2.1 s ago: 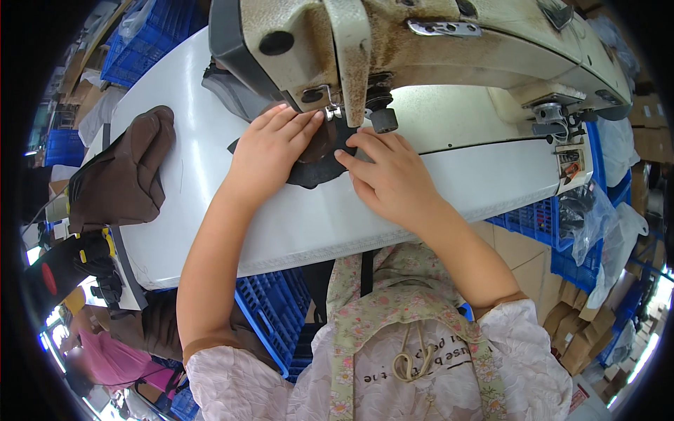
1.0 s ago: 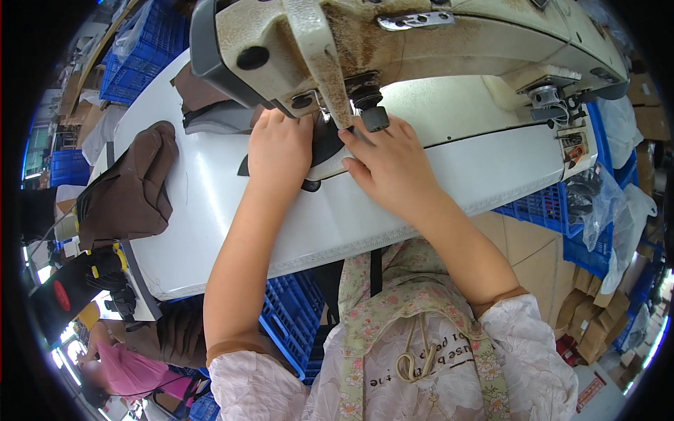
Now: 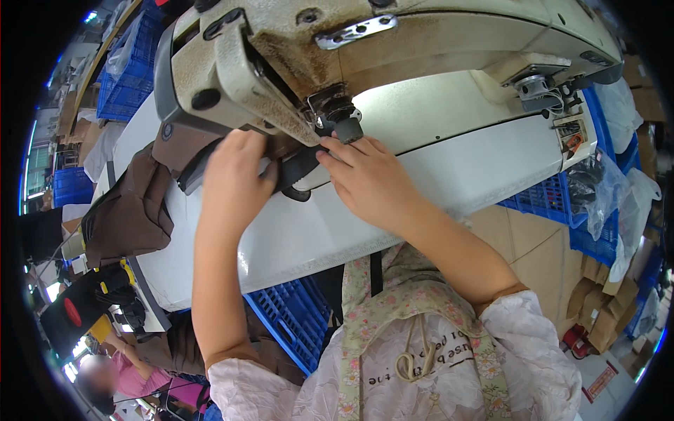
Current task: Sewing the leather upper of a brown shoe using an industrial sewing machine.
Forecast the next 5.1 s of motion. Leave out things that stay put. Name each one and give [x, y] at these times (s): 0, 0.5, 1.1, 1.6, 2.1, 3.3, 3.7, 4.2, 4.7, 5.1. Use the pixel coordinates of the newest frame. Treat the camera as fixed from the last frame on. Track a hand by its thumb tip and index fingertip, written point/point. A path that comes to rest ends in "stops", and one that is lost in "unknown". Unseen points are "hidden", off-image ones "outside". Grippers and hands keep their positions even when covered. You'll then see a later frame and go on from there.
brown leather shoe upper with dark edge strip: [205, 147] [216, 152] [196, 173] [199, 178] [203, 177] [211, 179] [216, 185] [227, 194] [228, 201] [246, 198]
left hand: [263, 166]/[261, 146] [215, 168]/[226, 154] [238, 192]/[254, 152] [240, 219]/[276, 163] [241, 213]/[274, 164] [252, 215]/[280, 164] [266, 218]/[289, 159] [289, 220]/[291, 158] [294, 236]/[295, 167] [270, 250]/[283, 171]
right hand: [337, 176]/[327, 157] [337, 172]/[327, 156] [338, 171]/[331, 159] [340, 170]/[338, 163] [339, 178]/[329, 160] [342, 165]/[334, 149] [344, 160]/[340, 139] [344, 153]/[338, 125] [334, 169]/[334, 138] [330, 167]/[332, 140]

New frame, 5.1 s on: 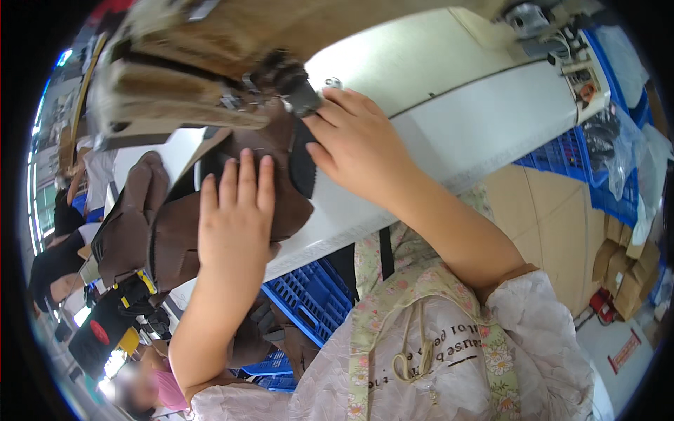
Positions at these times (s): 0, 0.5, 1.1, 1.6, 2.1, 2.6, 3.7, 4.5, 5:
left hand: [269, 242]/[265, 160] [249, 241]/[264, 167] [255, 245]/[277, 172] [258, 237]/[279, 172] [258, 242]/[278, 171] [260, 239]/[279, 171] [277, 235]/[288, 168] [278, 239]/[292, 174] [277, 233]/[289, 171]
right hand: [314, 146]/[311, 118] [311, 151]/[307, 120] [317, 147]/[311, 118] [317, 148]/[312, 117] [316, 186]/[314, 144] [317, 186]/[312, 144] [328, 175]/[316, 136] [332, 184]/[321, 143] [330, 177]/[317, 138]

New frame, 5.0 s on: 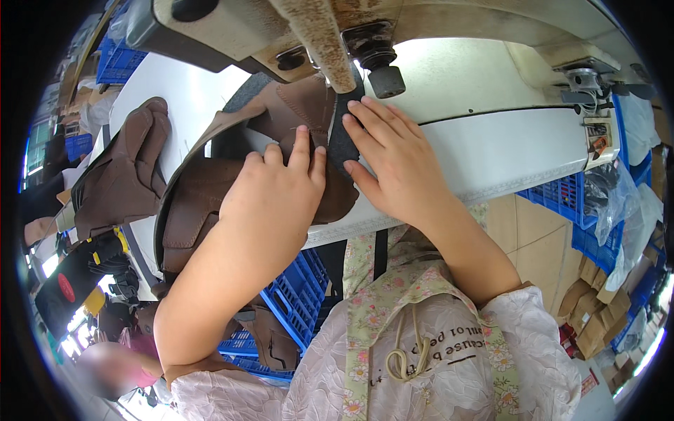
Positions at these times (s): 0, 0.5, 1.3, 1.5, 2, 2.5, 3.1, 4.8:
brown leather shoe upper with dark edge strip: [255, 163] [255, 166] [256, 172] [260, 169] [260, 184] [258, 196] [267, 197] [292, 190]
left hand: [283, 211]/[312, 148] [285, 219]/[316, 148] [297, 205]/[307, 161] [297, 233]/[301, 177] [291, 152]/[300, 121] [295, 163]/[301, 123] [307, 165]/[304, 119] [333, 130]/[308, 102]
right hand: [354, 164]/[352, 121] [353, 162]/[344, 128] [339, 183]/[325, 154] [338, 181]/[324, 153] [342, 191]/[325, 156] [339, 192]/[326, 159] [346, 194]/[326, 158] [364, 144]/[343, 124]

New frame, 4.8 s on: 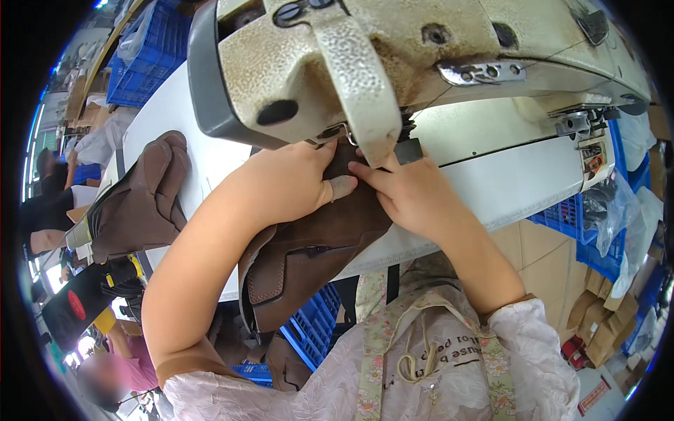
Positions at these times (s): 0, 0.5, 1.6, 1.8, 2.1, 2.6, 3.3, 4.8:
brown leather shoe upper with dark edge strip: [313, 232] [317, 218] [297, 220] [297, 217] [300, 217] [302, 212] [301, 212] [290, 193]
left hand: [350, 177]/[325, 148] [335, 170]/[323, 145] [364, 227]/[360, 177] [364, 231]/[362, 180] [368, 230]/[364, 179] [372, 223]/[361, 174] [381, 224]/[364, 176] [377, 194]/[367, 164]
right hand: [377, 188]/[358, 170] [386, 177]/[362, 156] [396, 142]/[375, 149] [397, 143]/[374, 149] [400, 148]/[377, 152] [402, 145]/[377, 154] [404, 148]/[382, 155] [410, 125]/[388, 124]

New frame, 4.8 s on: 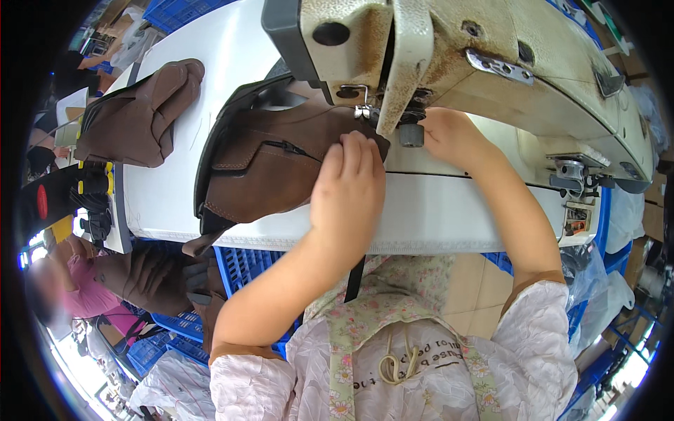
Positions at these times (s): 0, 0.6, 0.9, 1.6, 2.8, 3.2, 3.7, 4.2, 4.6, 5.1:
brown leather shoe upper with dark edge strip: [284, 153] [281, 146] [273, 132] [264, 113] hidden [264, 90] [270, 98] [268, 97] [269, 90] [265, 76]
left hand: [365, 181]/[366, 149] [354, 187]/[366, 149] [352, 183]/[363, 144] [344, 173]/[358, 138] unknown
right hand: [417, 129]/[397, 121] [421, 130]/[392, 128] [421, 129]/[395, 126] [410, 137]/[401, 131] [398, 143]/[391, 135] [396, 143]/[390, 137] [394, 143]/[390, 137] [397, 141]/[394, 136] [396, 140]/[396, 136] [400, 137]/[394, 131]

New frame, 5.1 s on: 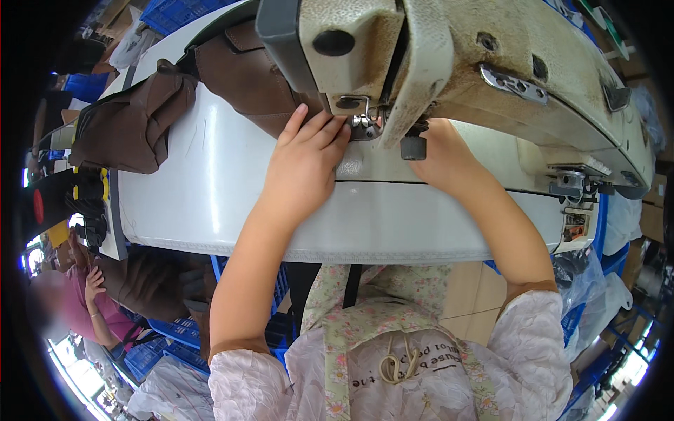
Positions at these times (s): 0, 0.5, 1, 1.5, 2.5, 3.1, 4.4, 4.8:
brown leather shoe upper with dark edge strip: [261, 82] [264, 75] [249, 86] [241, 78] [219, 69] [245, 60] [246, 101] [273, 89]
orange thread snips: [576, 230] [576, 230] [576, 230] [576, 230] [576, 230] [576, 230] [318, 193] [357, 179]
left hand: [328, 157]/[344, 131] [326, 148]/[345, 121] [322, 152]/[341, 125] [322, 152]/[341, 126] [299, 139]/[317, 121] [302, 124]/[323, 108] [320, 135]/[323, 113] [328, 137]/[325, 116]
right hand: [398, 145]/[392, 139] [400, 144]/[399, 140] [404, 158]/[402, 151] [400, 145]/[404, 147] [584, 222]/[592, 205] [649, 173]/[642, 165] [290, 194]/[327, 129] [346, 171]/[365, 119]

